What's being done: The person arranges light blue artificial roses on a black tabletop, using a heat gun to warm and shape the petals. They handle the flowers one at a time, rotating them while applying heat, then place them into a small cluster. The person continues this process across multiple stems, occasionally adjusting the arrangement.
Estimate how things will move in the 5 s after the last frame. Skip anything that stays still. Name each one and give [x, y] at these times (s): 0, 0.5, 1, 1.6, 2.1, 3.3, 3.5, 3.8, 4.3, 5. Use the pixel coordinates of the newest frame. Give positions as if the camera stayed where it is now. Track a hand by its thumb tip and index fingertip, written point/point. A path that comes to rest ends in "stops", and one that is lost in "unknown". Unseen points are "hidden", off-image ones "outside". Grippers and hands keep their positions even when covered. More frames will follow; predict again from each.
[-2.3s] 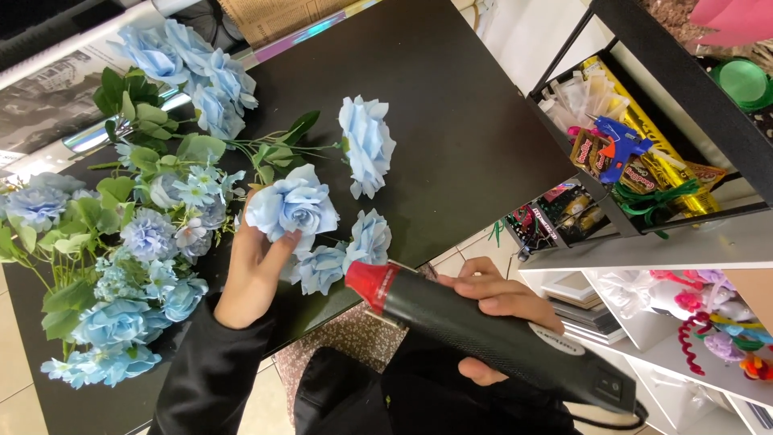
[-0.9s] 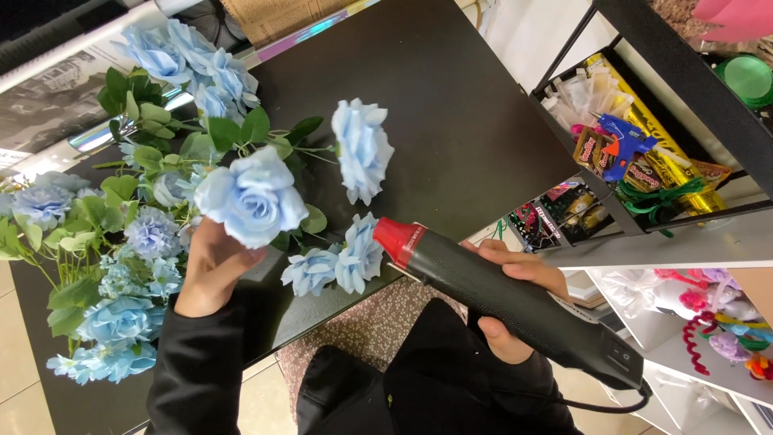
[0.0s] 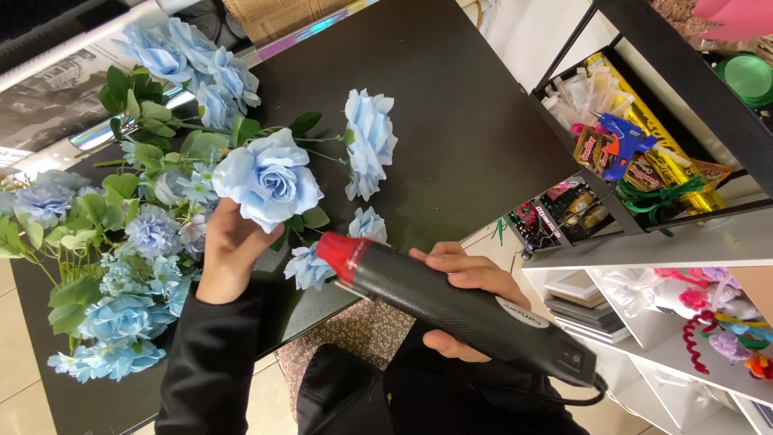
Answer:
black heat gun with red nozzle: [457, 309] [474, 315] [469, 318] [463, 320] [507, 301] [512, 314] [515, 313] [510, 310] [506, 311] [529, 308]
bunch of light blue artificial roses: [312, 184] [312, 184] [314, 185] [309, 183] [316, 189] [313, 189] [314, 191] [326, 203] [331, 222] [330, 227]
left hand: [276, 229]/[267, 189] [268, 220]/[266, 179] [273, 227]/[271, 178] [265, 212]/[262, 165] [262, 222]/[280, 176] [264, 198]/[280, 173] [282, 202]/[292, 192] [292, 211]/[291, 191] [299, 215]/[292, 215] [282, 214]/[294, 202]
right hand: [427, 338]/[451, 280] [444, 341]/[472, 282] [439, 348]/[463, 287] [431, 353]/[455, 292] [469, 311]/[501, 264] [478, 324]/[499, 277] [483, 321]/[503, 277] [477, 319]/[497, 272] [477, 329]/[496, 278] [511, 329]/[529, 276]

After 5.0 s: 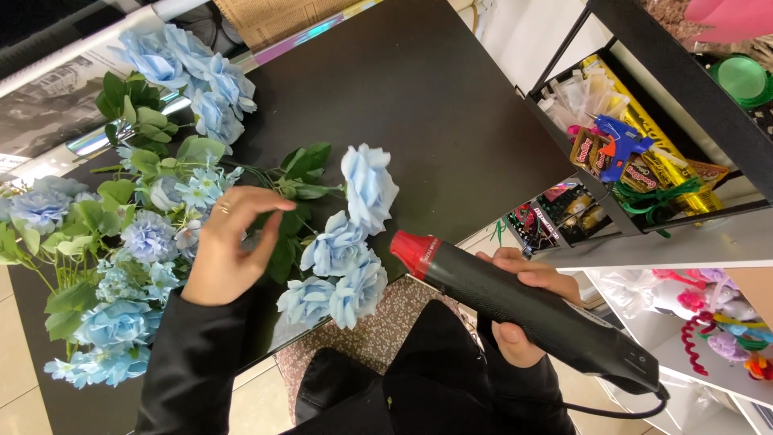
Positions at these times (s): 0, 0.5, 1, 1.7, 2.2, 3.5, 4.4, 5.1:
black heat gun with red nozzle: [524, 309] [534, 323] [512, 312] [496, 327] [502, 326] [539, 311] [466, 276] [469, 289]
bunch of light blue artificial roses: [326, 230] [328, 230] [328, 223] [338, 231] [339, 229] [347, 213] [327, 176] [328, 178]
left hand: [278, 217]/[290, 205] [280, 211]/[270, 201] [267, 179]/[272, 180] [290, 192]/[300, 195] [306, 192]/[312, 192] [342, 256]/[316, 229] [274, 179]/[256, 176] [276, 188]/[256, 176]
right hand: [507, 331]/[525, 277] [517, 344]/[530, 289] [487, 328]/[507, 277] [454, 350]/[486, 290] [467, 346]/[493, 288] [515, 317]/[536, 275] [426, 279]/[454, 241] [419, 289]/[451, 252]

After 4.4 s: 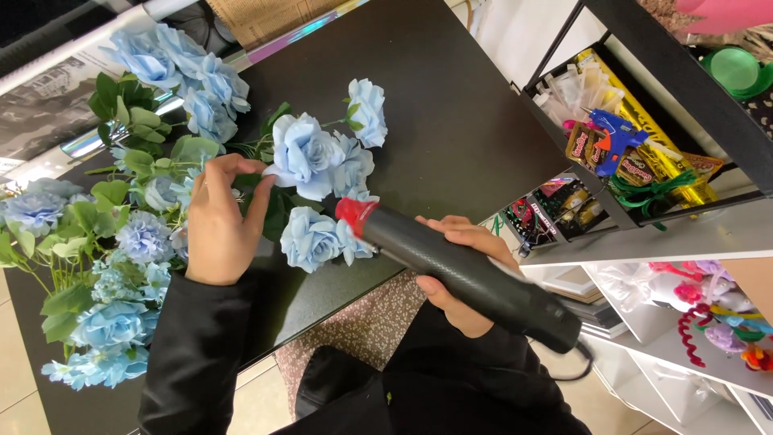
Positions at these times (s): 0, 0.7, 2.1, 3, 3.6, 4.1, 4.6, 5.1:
black heat gun with red nozzle: [459, 273] [462, 286] [507, 300] [478, 303] [455, 308] [515, 298] [478, 300] [471, 307]
bunch of light blue artificial roses: [320, 175] [321, 177] [318, 188] stops
left hand: [267, 179]/[248, 175] [269, 187]/[248, 176] [303, 238]/[281, 219] [299, 228]/[268, 221] [266, 228]/[239, 227] [303, 238]/[305, 227] [280, 230]/[279, 228] [264, 230]/[266, 227]
right hand: [419, 277]/[446, 238] [412, 286]/[443, 249] [480, 306]/[502, 264] [444, 313]/[463, 269] [412, 318]/[433, 271] [494, 306]/[510, 262] [443, 312]/[462, 268] [429, 315]/[453, 270]

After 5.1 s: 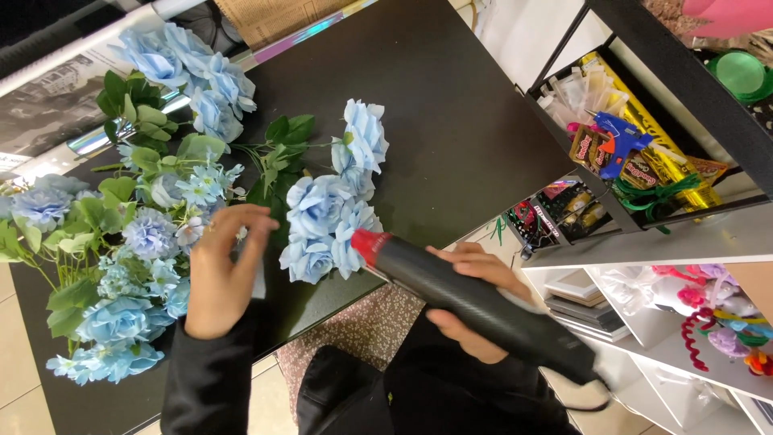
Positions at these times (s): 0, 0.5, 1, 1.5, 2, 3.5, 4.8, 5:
black heat gun with red nozzle: [476, 304] [525, 289] [449, 265] [485, 279] [485, 313] [479, 324] [474, 333] [470, 352]
bunch of light blue artificial roses: [320, 190] [312, 198] [316, 200] [326, 207] [323, 204] [328, 194] [316, 200] [317, 201]
left hand: [269, 227]/[271, 223] [283, 204]/[290, 186] [287, 215]/[276, 198] [295, 213]/[295, 204] [261, 205]/[280, 184] [285, 229]/[288, 224] [282, 238]/[274, 233] [282, 233]/[275, 232]
right hand: [434, 313]/[458, 268] [506, 292]/[523, 252] [413, 282]/[444, 236] [453, 297]/[479, 250] [451, 336]/[475, 279] [434, 342]/[461, 285] [444, 357]/[461, 299] [437, 385]/[452, 318]

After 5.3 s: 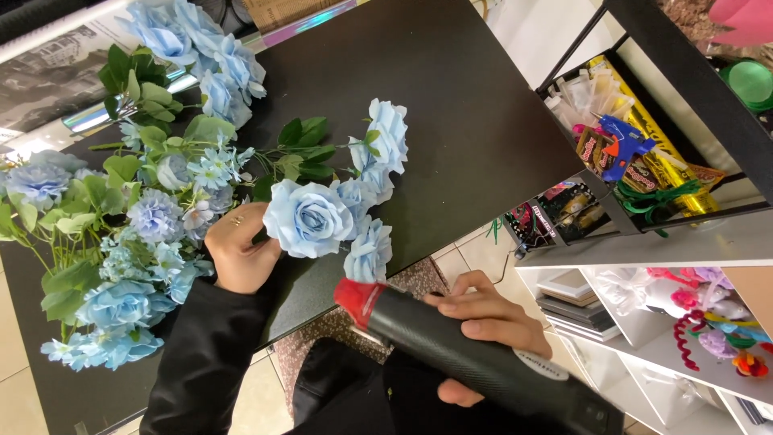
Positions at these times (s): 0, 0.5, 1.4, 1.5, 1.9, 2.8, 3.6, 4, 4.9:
black heat gun with red nozzle: [481, 360] [484, 336] [477, 291] [477, 291] [480, 298] [493, 306] [576, 311] [547, 315] [544, 331]
left hand: [292, 217]/[285, 215] [282, 220]/[271, 232] [298, 238]/[300, 227] [297, 238]/[300, 228] [295, 235]/[290, 226] [285, 228]/[282, 217] [256, 254]/[292, 230] [330, 274]/[332, 263] [280, 285]/[278, 268]
right hand: [435, 394]/[462, 326] [449, 360]/[474, 300] [456, 305]/[470, 260] [454, 304]/[471, 259] [458, 311]/[474, 265] [475, 321]/[490, 276] [579, 328]/[580, 281] [538, 327]/[544, 282] [536, 350]/[532, 300]

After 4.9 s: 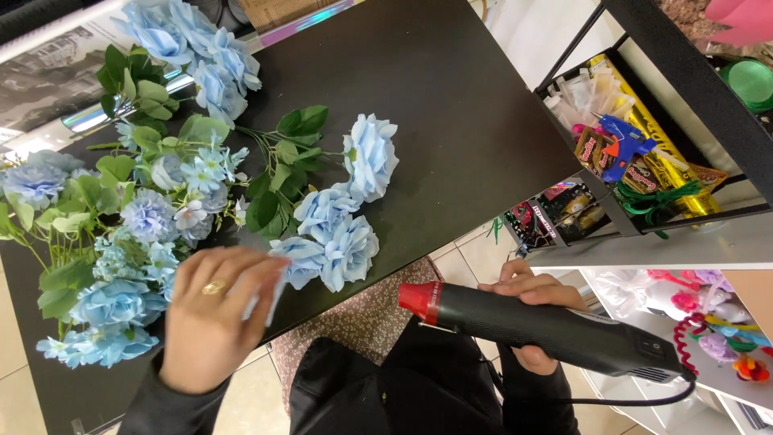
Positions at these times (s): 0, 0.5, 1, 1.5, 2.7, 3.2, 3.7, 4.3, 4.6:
black heat gun with red nozzle: [539, 329] [634, 310] [582, 320] [558, 258] [559, 273] [479, 319] [436, 342] [508, 317] [592, 289]
bunch of light blue artificial roses: [320, 199] [323, 198] [318, 199] [308, 203] [295, 211] [295, 210] [303, 209] stops
left hand: [275, 281]/[273, 264] [327, 268]/[325, 257] [307, 283]/[299, 271] [287, 274]/[272, 268] [242, 286]/[237, 279] [259, 295]/[249, 273] [208, 292]/[215, 266] [248, 240]/[266, 220] [238, 250]/[273, 232]
right hand: [530, 347]/[528, 297] [641, 310]/[650, 287] [556, 322]/[571, 285] [546, 261]/[563, 225] [549, 279]/[560, 238] [452, 343]/[463, 289] [392, 369]/[412, 308] [487, 335]/[502, 283] [603, 302]/[599, 266]

